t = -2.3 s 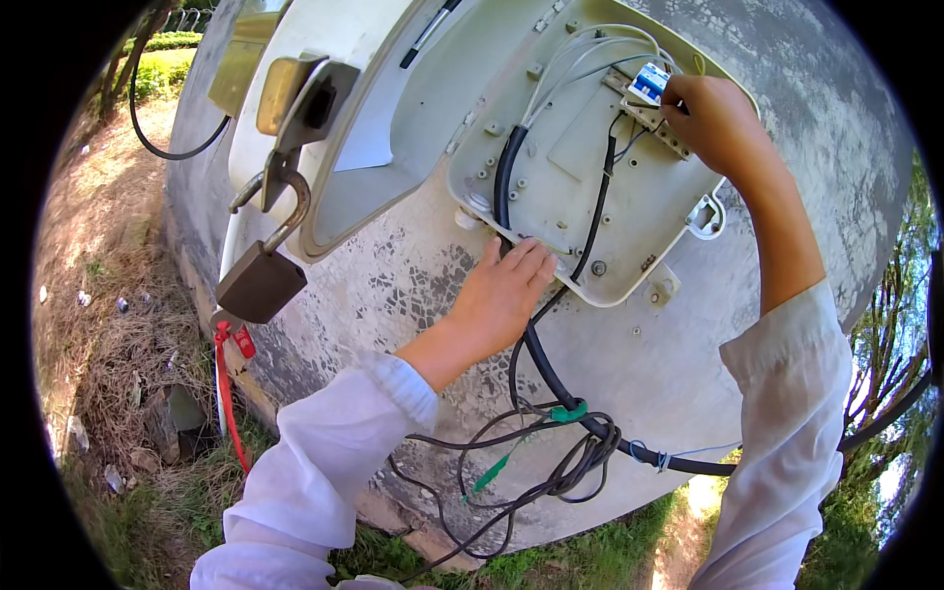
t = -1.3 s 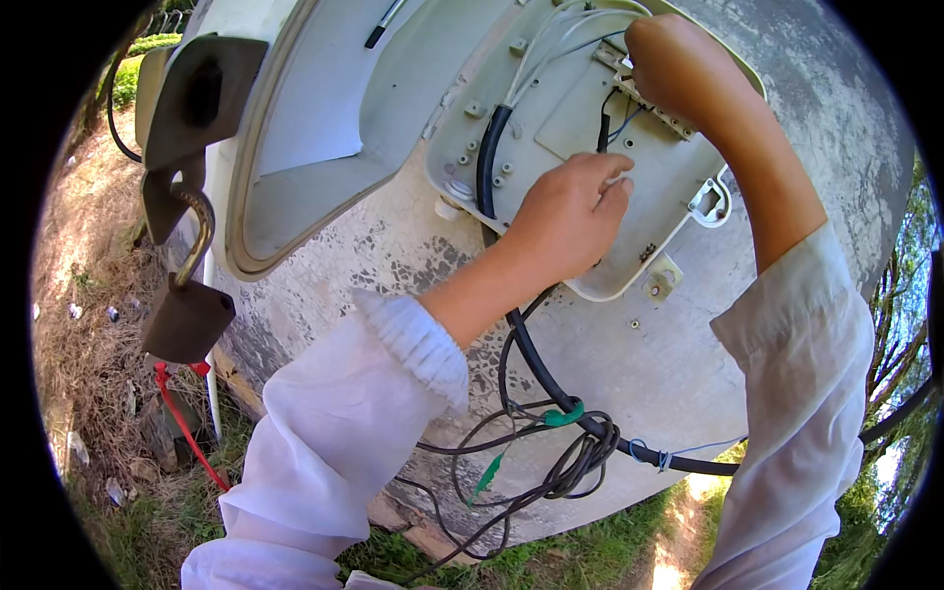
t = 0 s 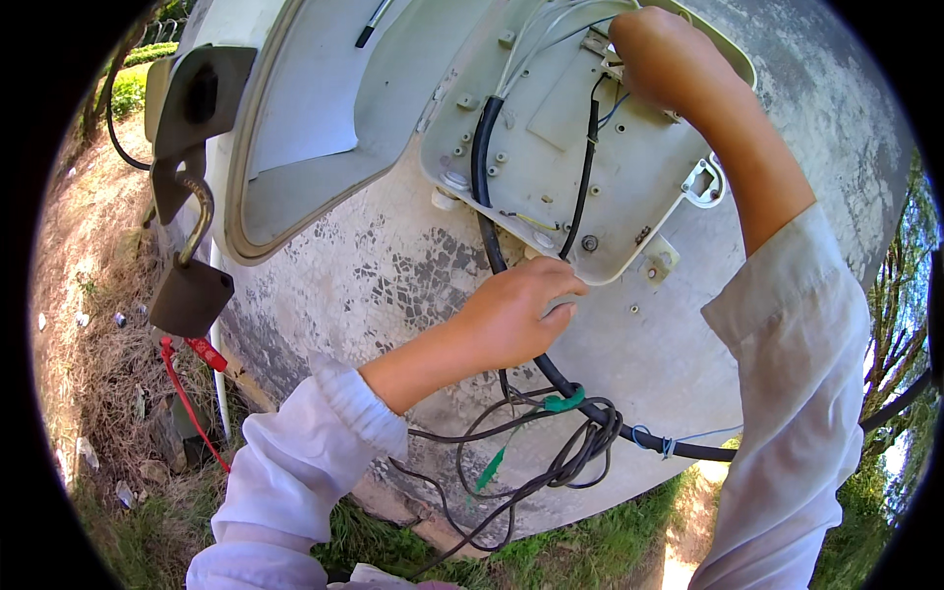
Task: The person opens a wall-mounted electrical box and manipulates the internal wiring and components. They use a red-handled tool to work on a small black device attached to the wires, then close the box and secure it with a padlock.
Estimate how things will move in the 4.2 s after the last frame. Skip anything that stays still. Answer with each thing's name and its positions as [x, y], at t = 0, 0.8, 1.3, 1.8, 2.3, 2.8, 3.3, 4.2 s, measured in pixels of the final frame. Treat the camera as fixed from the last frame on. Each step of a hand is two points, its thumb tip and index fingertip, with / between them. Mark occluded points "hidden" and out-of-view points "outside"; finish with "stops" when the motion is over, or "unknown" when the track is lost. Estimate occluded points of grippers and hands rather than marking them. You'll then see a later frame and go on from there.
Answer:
white hinged electrical box cover: [304, 115] [304, 115] [304, 115] [304, 115] [304, 115] [304, 115] [304, 115] [355, 33]
black-handled screwdriver: hidden hidden hidden [663, 76] [665, 85] [673, 84] [657, 70] [465, 138]
left hand: [567, 310]/[579, 287] [544, 328]/[556, 309] [539, 320]/[547, 301] [541, 291]/[554, 251] [516, 288]/[536, 239] [512, 285]/[532, 236] [510, 289]/[533, 240] [103, 215]/[141, 173]
right hand: [615, 48]/[611, 47] [626, 39]/[617, 39] [664, 70]/[649, 57] [680, 90]/[672, 83] [671, 86]/[673, 76] [672, 90]/[662, 75] [663, 80]/[672, 76] [392, 151]/[384, 210]

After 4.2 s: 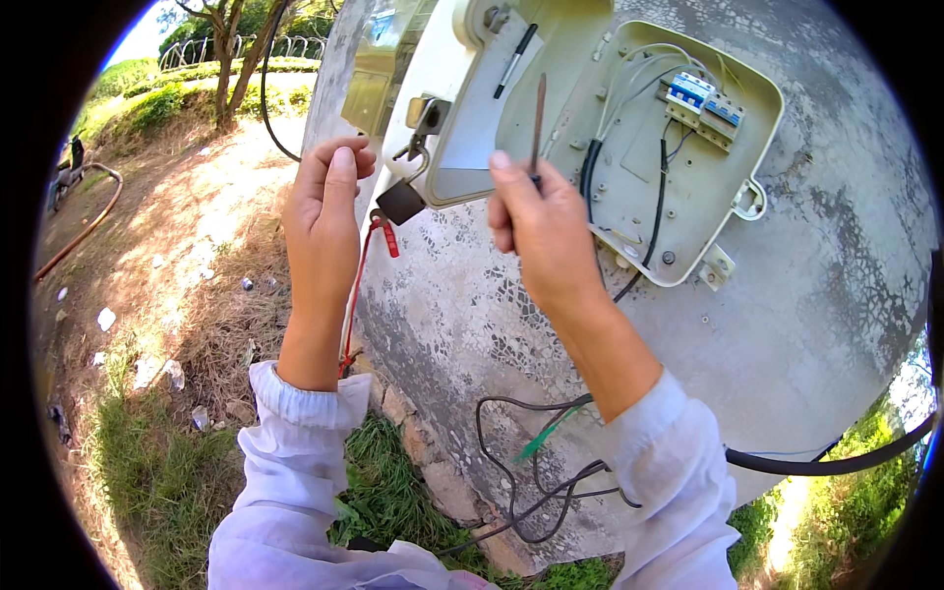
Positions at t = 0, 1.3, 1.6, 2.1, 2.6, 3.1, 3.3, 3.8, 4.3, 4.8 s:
white hinged electrical box cover: [479, 96] [642, 183] [645, 186] [629, 185] [635, 194] [614, 215] [614, 215] [614, 215] [614, 215] hidden
dark metal padlock: [400, 201] [684, 305] [704, 301] [682, 342] [674, 375] [629, 387] [593, 391] [541, 457] [542, 453] [508, 483]
key with red ribbon: [376, 223] [664, 321] [684, 298] [661, 355] [651, 402] [617, 419] [575, 428] [528, 488] [532, 484] [495, 512]
black-handled screwdriver: [535, 155] [697, 316] [710, 313] [703, 334] [693, 360] [656, 371] [602, 381] [580, 464] [576, 463] [532, 510]
left hand: [343, 154]/[362, 145] [664, 286]/[668, 277] [662, 279]/[667, 271] [673, 260]/[675, 244] [660, 254]/[664, 249] [599, 300]/[601, 297] [594, 368]/[594, 367] [539, 433]/[539, 428] [544, 445]/[548, 436] [505, 481]/[520, 480]
right hand: [498, 158]/[495, 190] [683, 303]/[669, 308] [701, 293]/[688, 293] [695, 320]/[680, 320] [685, 353]/[666, 357] [634, 376]/[626, 359] [574, 396]/[601, 363] [537, 465]/[544, 450] [541, 460]/[542, 446] [510, 503]/[499, 509]

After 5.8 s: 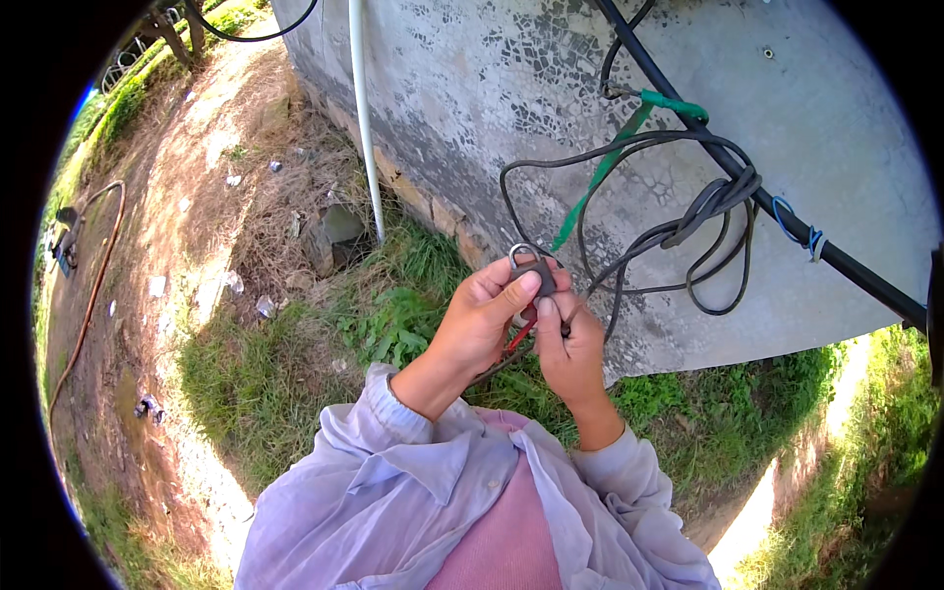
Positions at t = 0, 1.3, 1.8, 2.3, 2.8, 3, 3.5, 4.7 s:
key with red ribbon: [529, 316] [530, 307] [535, 301] [537, 300] [537, 297] [533, 304] [531, 309] [540, 323]
black-handled screwdriver: [565, 326] [548, 341] [550, 339] [555, 336] [558, 338] [552, 345] [567, 313] [575, 320]
left hand: [533, 269]/[551, 263] [522, 274]/[543, 268] [521, 265]/[543, 262] [514, 265]/[542, 263] [524, 259]/[546, 264] [530, 268]/[551, 276] [529, 273]/[547, 277] [532, 284]/[533, 285]
right hand: [547, 304]/[531, 319] [552, 297]/[528, 317] [562, 293]/[526, 318] [556, 292]/[539, 314] [563, 290]/[536, 307] [549, 297]/[531, 312] [546, 303]/[528, 320] [555, 315]/[531, 323]

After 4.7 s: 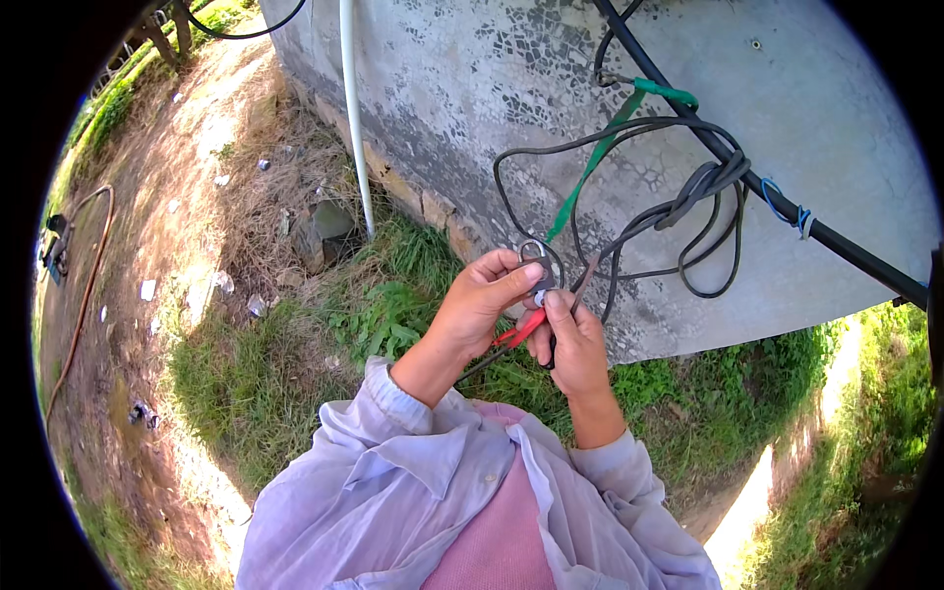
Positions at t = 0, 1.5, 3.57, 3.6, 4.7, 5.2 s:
dark metal padlock: [540, 273] [531, 278] [526, 284] [525, 282] [515, 288] [513, 289]
key with red ribbon: [538, 307] [533, 312] [540, 323] [536, 320] [516, 318] [512, 317]
black-handled screwdriver: [572, 302] [543, 335] [531, 368] [528, 367] [524, 345] [540, 322]
left hand: [530, 267]/[531, 268] [517, 259]/[543, 263] [502, 276]/[546, 273] [502, 275]/[546, 271] [511, 264]/[532, 285] [509, 263]/[530, 283]
right hand: [553, 298]/[529, 307] [548, 298]/[524, 312] [548, 301]/[523, 317] [546, 299]/[521, 317] [531, 309]/[511, 322] [521, 310]/[509, 333]

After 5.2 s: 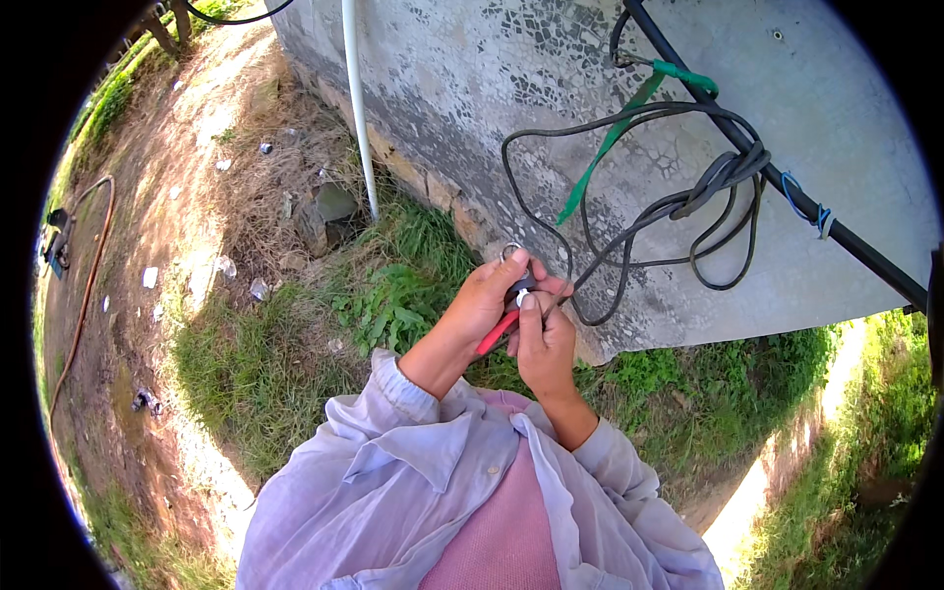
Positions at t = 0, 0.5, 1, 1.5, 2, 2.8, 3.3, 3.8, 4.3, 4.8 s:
black-handled screwdriver: [549, 311] [545, 309] [530, 343] [551, 310] [540, 340] [535, 338] [539, 333] [553, 307] [557, 303] [550, 306]
right hand: [529, 299]/[516, 322] [527, 297]/[508, 314] [535, 300]/[514, 317] [532, 298]/[512, 316] [549, 298]/[524, 315] [537, 294]/[515, 310] [548, 285]/[522, 300] [541, 285]/[523, 298] [542, 284]/[520, 299] [537, 284]/[529, 296]

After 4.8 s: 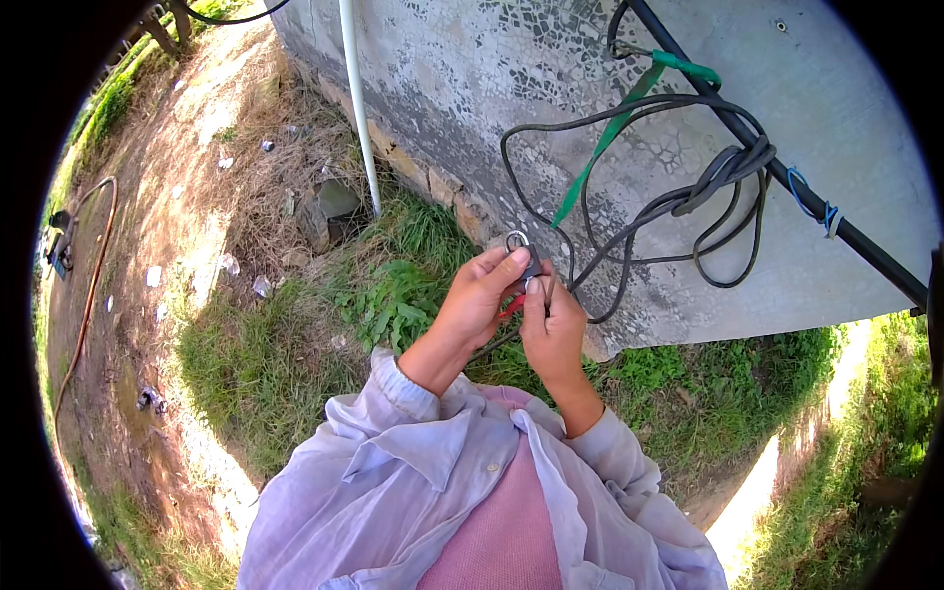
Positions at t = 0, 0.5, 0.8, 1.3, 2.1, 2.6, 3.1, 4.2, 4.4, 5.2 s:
black-handled screwdriver: [549, 304] [550, 301] [533, 327] [532, 326] [535, 332] [533, 340] [549, 307] [540, 332] [535, 335] [531, 336]

